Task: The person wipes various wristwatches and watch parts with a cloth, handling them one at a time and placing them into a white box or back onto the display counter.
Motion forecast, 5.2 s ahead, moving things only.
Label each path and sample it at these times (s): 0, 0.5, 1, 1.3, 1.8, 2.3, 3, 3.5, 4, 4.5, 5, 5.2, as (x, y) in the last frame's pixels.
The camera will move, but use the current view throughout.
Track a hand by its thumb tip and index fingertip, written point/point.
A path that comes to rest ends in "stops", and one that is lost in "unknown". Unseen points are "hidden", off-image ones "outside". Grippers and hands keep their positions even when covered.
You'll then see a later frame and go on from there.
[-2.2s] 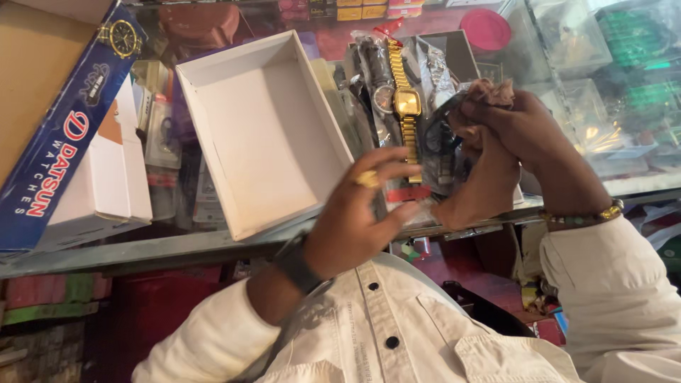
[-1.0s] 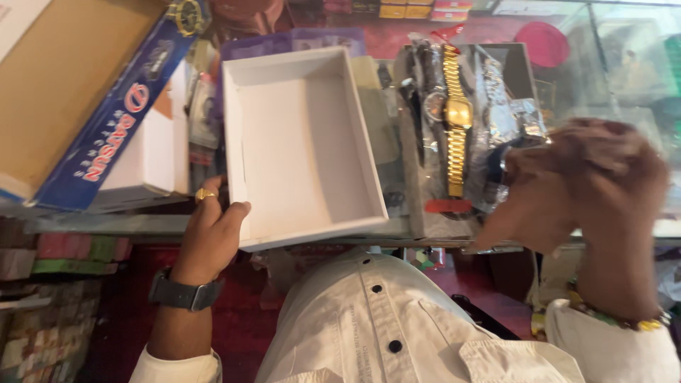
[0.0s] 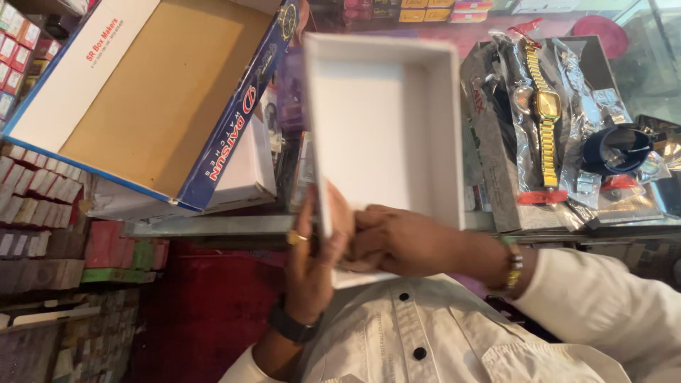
brown cloth: (349, 232) (381, 83) (385, 217) (560, 244) outside (654, 114) (629, 100) stops
white cardboard box: (385, 154) (398, 167) (438, 154) (410, 133) (383, 146) stops
gold wristwatch: (547, 104) (547, 104) (547, 104) (547, 104) (547, 104) (543, 68) (491, 90) (355, 160) (345, 174) (339, 179) stops
dark-strap watch in red-edged plastic sleeve: (522, 100) (522, 100) (522, 100) (522, 100) (522, 100) (522, 100) (522, 100) (522, 100) (522, 100) (522, 100) (504, 63) (387, 121)
left hand: (332, 233)/(308, 186) (347, 250)/(323, 200) (357, 225)/(336, 183) (366, 196)/(347, 160) (547, 185)/(551, 148) (549, 96)/(542, 89) (525, 111)/(502, 49) (400, 193)/(396, 171) (409, 215)/(404, 202) (476, 224)/(450, 201) (501, 252)/(489, 225) (424, 216)/(407, 190)
right hand: (365, 268)/(363, 262) (396, 108)/(393, 89) (401, 256)/(388, 248) (623, 242)/(538, 232) outside/(675, 81) (669, 37)/(671, 31) (501, 41)/(495, 13) (334, 153)/(303, 137) (353, 146)/(336, 135) (549, 92)/(556, 71) (513, 80)/(518, 26) (411, 119)/(392, 100)

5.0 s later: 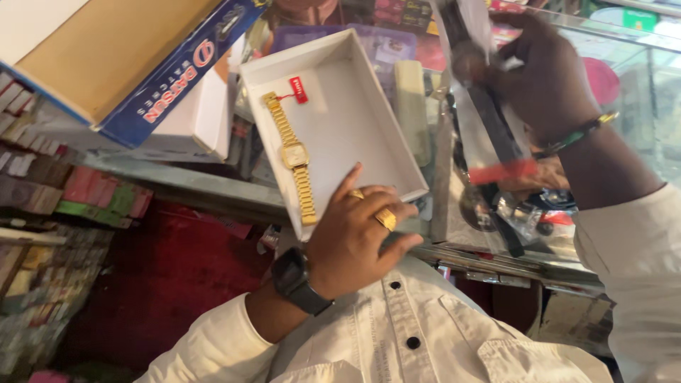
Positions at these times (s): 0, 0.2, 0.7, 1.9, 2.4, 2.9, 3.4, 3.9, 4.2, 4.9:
brown cloth: (545, 172) (545, 172) (545, 172) (545, 172) (545, 172) (545, 172) (545, 172) (545, 172) (585, 103) (570, 110)
dark-strap watch in red-edged plastic sleeve: (470, 66) (349, 101) (323, 137) stops
all-black wristwatch: hidden hidden hidden hidden (474, 146) (366, 111) (381, 112) stops
dark blue band watch: (553, 198) (553, 198) (553, 198) (553, 198) (553, 198) (553, 198) (553, 198) (553, 198) (553, 198) (530, 163)
silver metal watch in plastic sleeve: hidden hidden hidden hidden hidden hidden hidden (519, 145) (516, 156) (487, 172)
left hand: (417, 241)/(412, 213) (358, 195)/(346, 167) (342, 192)/(342, 166) (364, 199)/(356, 167) (387, 199)/(388, 171) (374, 203)/(362, 157) (394, 191)/(396, 159) (512, 178)/(514, 137) (512, 193)/(512, 112) (471, 171)/(486, 132)
right hand: (475, 85)/(489, 33) (372, 103)/(359, 82) (429, 120)/(422, 107) (368, 109)/(379, 85) (461, 170)/(488, 151) (355, 96)/(361, 90) (521, 126)/(530, 114) (567, 164)/(575, 149) (595, 100)/(601, 84) (532, 160)/(527, 156)

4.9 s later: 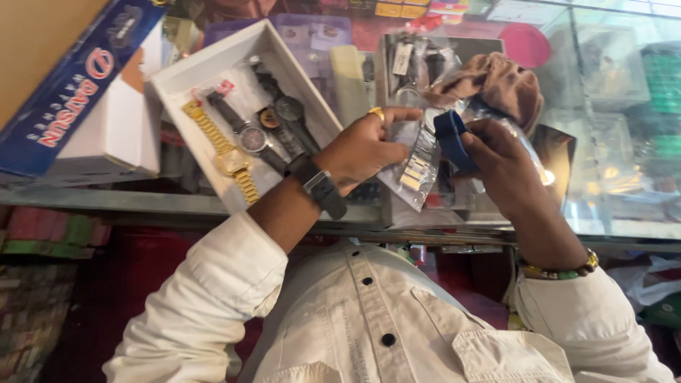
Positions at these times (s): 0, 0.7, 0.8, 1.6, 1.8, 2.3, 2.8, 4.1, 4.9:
dark blue band watch: (454, 140) (275, 161) (264, 154) (198, 112) stops
silver metal watch in plastic sleeve: (419, 154) (276, 132) (271, 129) (269, 102) (269, 102) (269, 102) hidden hidden hidden
watch in plastic sleeve with white tag: (404, 94) (404, 94) (404, 94) (404, 94) (404, 94) (374, 100) (263, 125) (279, 102) (279, 102)
black watch in white-backed plastic sleeve: hidden (397, 101) (397, 101) (397, 101) (397, 101) (409, 85) (284, 139) (331, 129) (331, 129)
black leather-strap watch in plastic sleeve: hidden (454, 124) (454, 124) (454, 124) (454, 124) (454, 124) (454, 124) (447, 111) (318, 75)
left hand: (404, 155)/(415, 114) (294, 195)/(278, 176) (290, 195)/(275, 187) (330, 165)/(324, 131) (399, 118)/(380, 56) (391, 109)/(385, 70) (292, 156)/(264, 100) (355, 184)/(340, 132) (318, 165)/(282, 106)
right hand: (462, 136)/(459, 132) (304, 137)/(306, 135) (307, 143)/(311, 141) (398, 130)/(410, 106) (434, 140)/(459, 110) (421, 107)/(442, 74) (302, 128)/(284, 95) (430, 126)/(466, 93) (329, 80)/(332, 79)

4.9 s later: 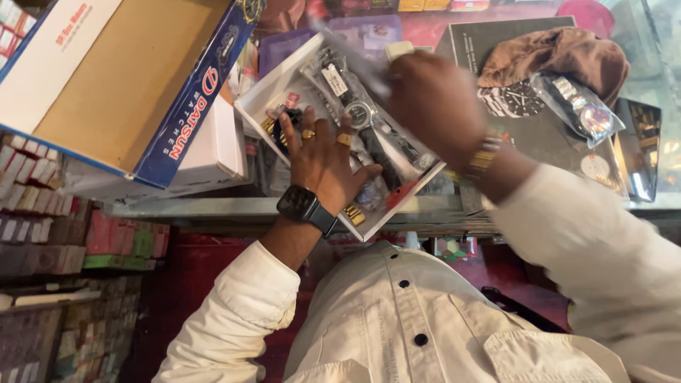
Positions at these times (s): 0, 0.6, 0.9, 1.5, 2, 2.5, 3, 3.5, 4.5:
brown cloth: (559, 59) (559, 59) (559, 59) (581, 61) (526, 155) (580, 164) (496, 121) (505, 179) (505, 115)
blue Datsun box lid: (122, 85) (122, 85) (122, 85) (122, 85) (122, 85) (122, 85) (122, 112) (323, 115) (321, 156)
black leather-strap watch in plastic sleeve: (378, 80) (348, 148) (309, 158) (309, 158) (309, 158) (309, 158) (309, 158) hidden hidden
blue-dial steel watch in plastic bag: (592, 117) (596, 94) (579, 105) (411, 148) (411, 148) (411, 148) (411, 148) hidden hidden
left hand: (379, 169)/(344, 113) (355, 152)/(345, 136) (365, 166)/(346, 125) (339, 177)/(331, 130) (480, 242)/(445, 177) (479, 203)/(446, 170) (190, 113)/(139, 89) (271, 120)/(264, 84) (310, 186)/(284, 179)
right hand: (393, 85)/(394, 83) (560, 102)/(577, 87) (556, 138)/(590, 105) (494, 83)/(517, 36) (599, 171)/(575, 146) (567, 156)/(568, 142) (487, 129)/(475, 94) (432, 41)/(395, 27) (386, 193)/(377, 119)

